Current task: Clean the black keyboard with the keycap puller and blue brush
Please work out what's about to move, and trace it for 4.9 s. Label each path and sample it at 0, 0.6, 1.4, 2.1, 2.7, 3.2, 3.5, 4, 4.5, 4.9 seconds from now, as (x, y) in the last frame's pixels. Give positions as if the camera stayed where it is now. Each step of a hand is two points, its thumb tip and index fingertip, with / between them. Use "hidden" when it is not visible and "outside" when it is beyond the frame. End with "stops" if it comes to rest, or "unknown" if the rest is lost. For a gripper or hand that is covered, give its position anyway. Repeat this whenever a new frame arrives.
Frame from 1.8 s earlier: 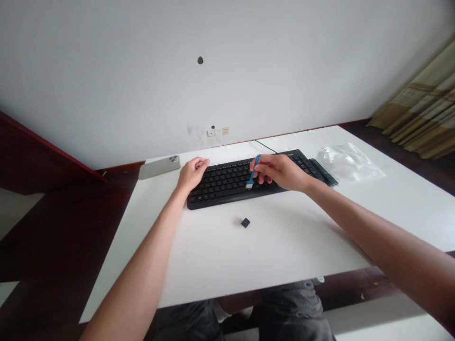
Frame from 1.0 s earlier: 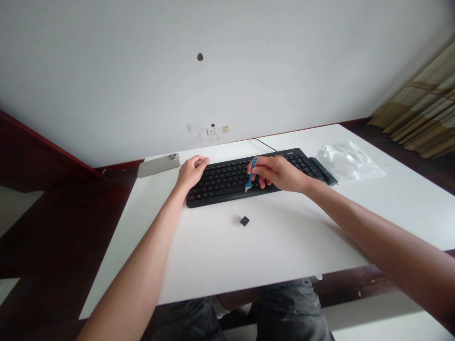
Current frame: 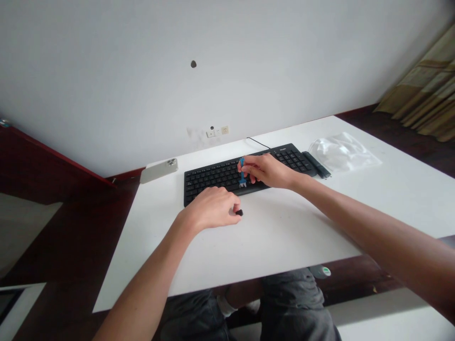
blue brush with white bristles: (242, 172) (243, 172) (243, 172) (243, 172) (243, 168) (256, 157) (243, 162) (250, 158) (247, 163) (245, 170)
black keycap: (240, 212) (221, 181) (220, 183) (259, 226) (265, 229) stops
left hand: (239, 216)/(238, 216) (218, 186)/(226, 185) (220, 187)/(221, 189) (258, 233)/(250, 226) (251, 198)/(233, 202) (182, 156)/(179, 169) stops
right hand: (243, 169)/(243, 175) (243, 167)/(243, 173) (243, 168)/(245, 172) (244, 167)/(244, 172) (242, 165)/(243, 170) (254, 159)/(250, 166) (250, 163)/(237, 159) (246, 157)/(248, 152) (240, 171)/(241, 176) (239, 176)/(244, 184)

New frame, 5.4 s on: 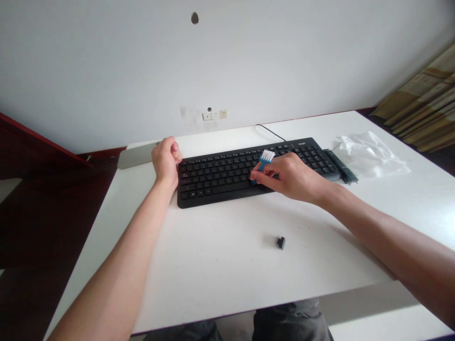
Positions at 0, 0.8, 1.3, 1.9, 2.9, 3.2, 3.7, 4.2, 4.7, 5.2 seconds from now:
blue brush with white bristles: (261, 168) (266, 152) (267, 159) (263, 165) (262, 167) (272, 164) (270, 161) (269, 160) (273, 140) (269, 155)
right hand: (250, 177)/(258, 184) (261, 158)/(262, 157) (260, 165)/(261, 158) (258, 168)/(261, 166) (258, 168)/(257, 171) (264, 174)/(266, 183) (244, 209)/(254, 215) (266, 164)/(254, 153) (271, 141)/(272, 146) (268, 150)/(262, 162)

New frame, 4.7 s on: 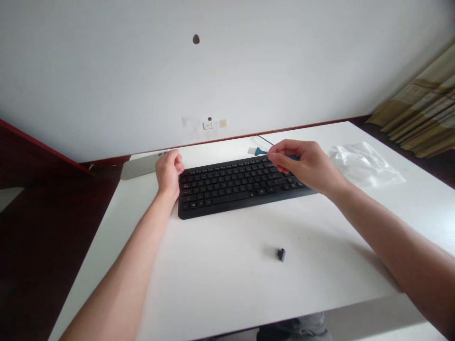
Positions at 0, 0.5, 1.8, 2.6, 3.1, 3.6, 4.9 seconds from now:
blue brush with white bristles: (270, 153) (266, 168) (261, 175) (259, 178) stops
right hand: (268, 155)/(269, 159) (265, 163)/(260, 174) (260, 174)/(259, 185) (260, 177)/(258, 188) (262, 181)/(257, 191) (263, 179)/(258, 188) (261, 177)/(259, 187)

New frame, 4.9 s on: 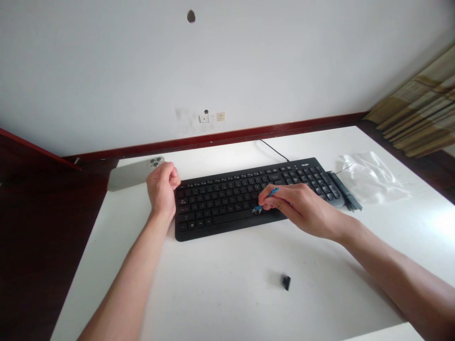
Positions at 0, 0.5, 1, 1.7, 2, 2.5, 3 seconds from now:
blue brush with white bristles: (267, 200) (267, 203) (270, 202) (266, 197) (262, 202) (263, 202) (320, 142)
right hand: (269, 199)/(266, 209) (268, 201)/(266, 211) (268, 204)/(265, 213) (267, 197)/(264, 205) (264, 201)/(260, 207) (264, 199)/(259, 206) (315, 155)/(296, 160)

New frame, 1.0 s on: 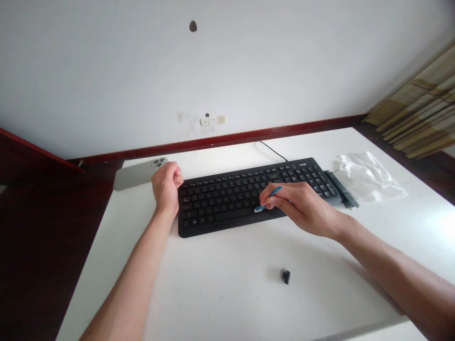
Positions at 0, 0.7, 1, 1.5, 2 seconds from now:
blue brush with white bristles: (269, 199) (265, 194) (261, 199) (263, 199) (316, 143)
right hand: (267, 200)/(264, 209) (266, 194)/(263, 202) (263, 197)/(260, 204) (263, 195)/(259, 203) (312, 155)/(294, 159)

